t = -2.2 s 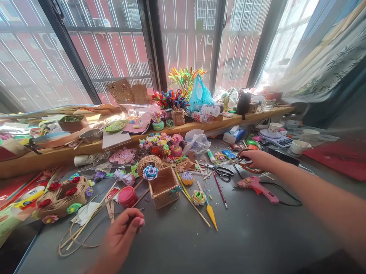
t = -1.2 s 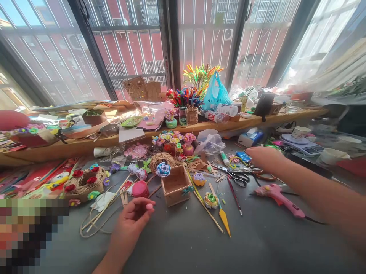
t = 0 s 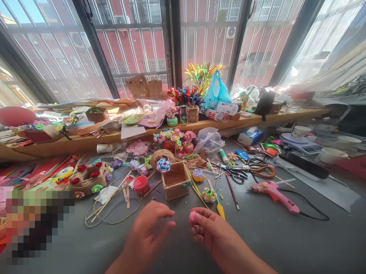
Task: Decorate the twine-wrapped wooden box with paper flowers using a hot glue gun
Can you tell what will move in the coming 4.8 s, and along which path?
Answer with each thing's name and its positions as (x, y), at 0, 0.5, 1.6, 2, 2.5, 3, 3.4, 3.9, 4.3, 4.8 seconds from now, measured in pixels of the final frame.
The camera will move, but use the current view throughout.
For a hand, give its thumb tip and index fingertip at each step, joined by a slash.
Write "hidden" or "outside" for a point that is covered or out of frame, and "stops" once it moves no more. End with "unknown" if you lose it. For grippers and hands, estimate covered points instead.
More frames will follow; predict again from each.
twine-wrapped wooden box: (176, 181) (176, 181) (173, 183) (175, 184) (175, 184) (176, 184) (176, 188) (183, 193) stops
small pink flower bud: (193, 216) (187, 227) (202, 173) hidden hidden hidden hidden (203, 172) hidden hidden
left hand: (174, 222)/(175, 215) (190, 236)/(185, 214) (165, 178)/(164, 171) (168, 179)/(164, 169) (173, 186)/(167, 168) (171, 184)/(167, 171) (171, 189)/(166, 170) (179, 207)/(172, 172) stops
right hand: (195, 215)/(194, 215) (190, 226)/(189, 224) (203, 172)/(206, 172) (182, 181)/(190, 173) (183, 172)/(188, 171) (199, 168)/(199, 168) (205, 164)/(200, 166) (201, 166)/(196, 169) (195, 171)/(196, 174) (201, 178)/(192, 176)

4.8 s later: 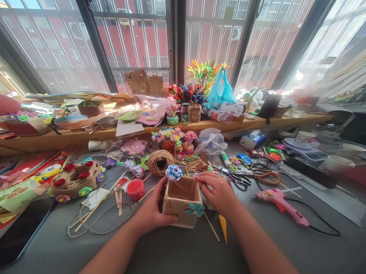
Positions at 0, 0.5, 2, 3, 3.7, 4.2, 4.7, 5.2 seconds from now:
twine-wrapped wooden box: (181, 202) (185, 198) (180, 196) (186, 196) stops
small pink flower bud: hidden hidden (168, 214) (172, 204) (171, 203) (177, 181) hidden hidden
pink hot glue gun: (280, 201) (280, 201) (280, 201) (280, 201) (280, 201) (276, 198) (294, 193) (231, 185)
left hand: (178, 219)/(170, 175) (180, 225)/(169, 175) (183, 216)/(173, 184) (161, 212)/(168, 207) (168, 207)/(173, 202) (172, 185)/(181, 178) (190, 207)/(193, 213) (185, 222)/(190, 228)
right hand: (202, 184)/(192, 181) (197, 178)/(193, 179) (170, 209)/(171, 223) (175, 205)/(168, 195) (180, 213)/(170, 206) (284, 208)/(284, 199) (283, 201)/(276, 193) (224, 194)/(216, 186)

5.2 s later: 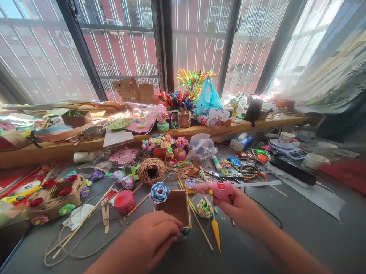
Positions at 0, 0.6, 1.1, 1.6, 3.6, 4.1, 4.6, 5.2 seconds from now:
small pink flower bud: hidden hidden hidden hidden hidden (185, 222) (204, 191) (186, 192)
pink hot glue gun: (221, 191) (217, 194) (218, 197) (219, 198) hidden (272, 210) stops
left hand: (174, 235)/(179, 242) (169, 232)/(177, 234) (168, 233)/(177, 234) (169, 233)/(177, 235) (167, 232)/(177, 232) (181, 224)/(184, 223) (145, 226)/(147, 236) (171, 243)/(161, 197)
right hand: (214, 201)/(207, 193) (212, 207)/(201, 201) (213, 209)/(202, 205) (212, 210)/(200, 199) unknown

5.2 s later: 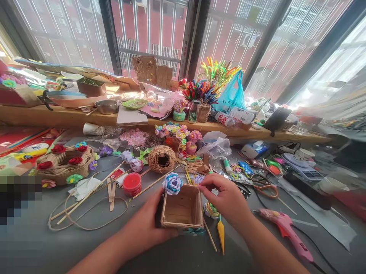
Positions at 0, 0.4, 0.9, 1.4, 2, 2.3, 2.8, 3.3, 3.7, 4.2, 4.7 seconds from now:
left hand: (178, 235)/(171, 186) (178, 235)/(172, 188) (179, 235)/(172, 188) (178, 235)/(172, 189) (179, 234)/(173, 188) (180, 235)/(173, 189) (179, 235)/(172, 188) (178, 231)/(170, 186) (177, 232)/(169, 186) (176, 229)/(168, 185) (174, 227)/(165, 186)
right hand: (201, 186)/(199, 190) (199, 185)/(198, 189) (197, 186)/(196, 190) (197, 184)/(197, 186) (197, 183)/(196, 191) (201, 183)/(197, 183) (194, 185)/(194, 186) (196, 184)/(192, 184) (195, 183)/(194, 184) (196, 180)/(193, 185) (201, 179)/(194, 177)

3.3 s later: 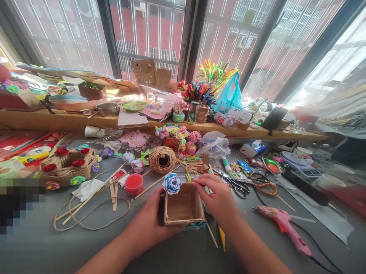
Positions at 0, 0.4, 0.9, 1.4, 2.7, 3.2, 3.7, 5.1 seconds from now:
twine-wrapped wooden box: (184, 205) (184, 206) (183, 205) (182, 205) (178, 195) (178, 195) (180, 198) (180, 198)
small pink flower bud: hidden hidden hidden (199, 181) (193, 174) stops
small green leaf decoration: hidden hidden hidden hidden (212, 171) (214, 179) (217, 193) (183, 245)
left hand: (180, 229)/(171, 186) (179, 230)/(170, 186) (178, 228)/(169, 185) (176, 226)/(167, 186) (171, 209)/(161, 184) (170, 209)/(161, 182) (158, 206)/(148, 183) (178, 241)/(177, 236)
right hand: (197, 183)/(192, 184) (196, 182)/(194, 183) (196, 180)/(193, 184) (201, 178)/(194, 176) (213, 166)/(212, 164) (213, 164)/(213, 163) (222, 190)/(211, 186) (188, 245)/(183, 252)

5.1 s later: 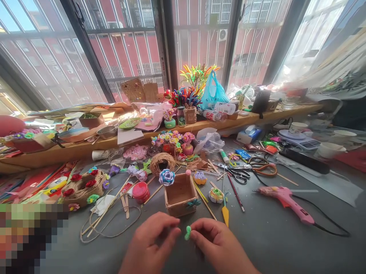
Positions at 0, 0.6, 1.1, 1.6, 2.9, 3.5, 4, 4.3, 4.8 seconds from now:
twine-wrapped wooden box: (181, 196) (181, 196) (181, 196) (181, 196) (179, 189) stops
small green leaf decoration: (188, 233) (188, 246) (197, 237) hidden (176, 204) (171, 205) stops
left hand: (179, 229)/(180, 226) (155, 212)/(160, 222) (135, 201)/(135, 217) (127, 216)/(129, 221) (181, 209)/(168, 182) (178, 210)/(169, 179) (161, 193)/(160, 184) (163, 203)/(166, 198) (147, 192)/(150, 191)
right hand: (188, 231)/(189, 239) (187, 248)/(188, 250) (197, 240)/(202, 242) outside (183, 202)/(179, 205) (176, 201)/(173, 206) stops

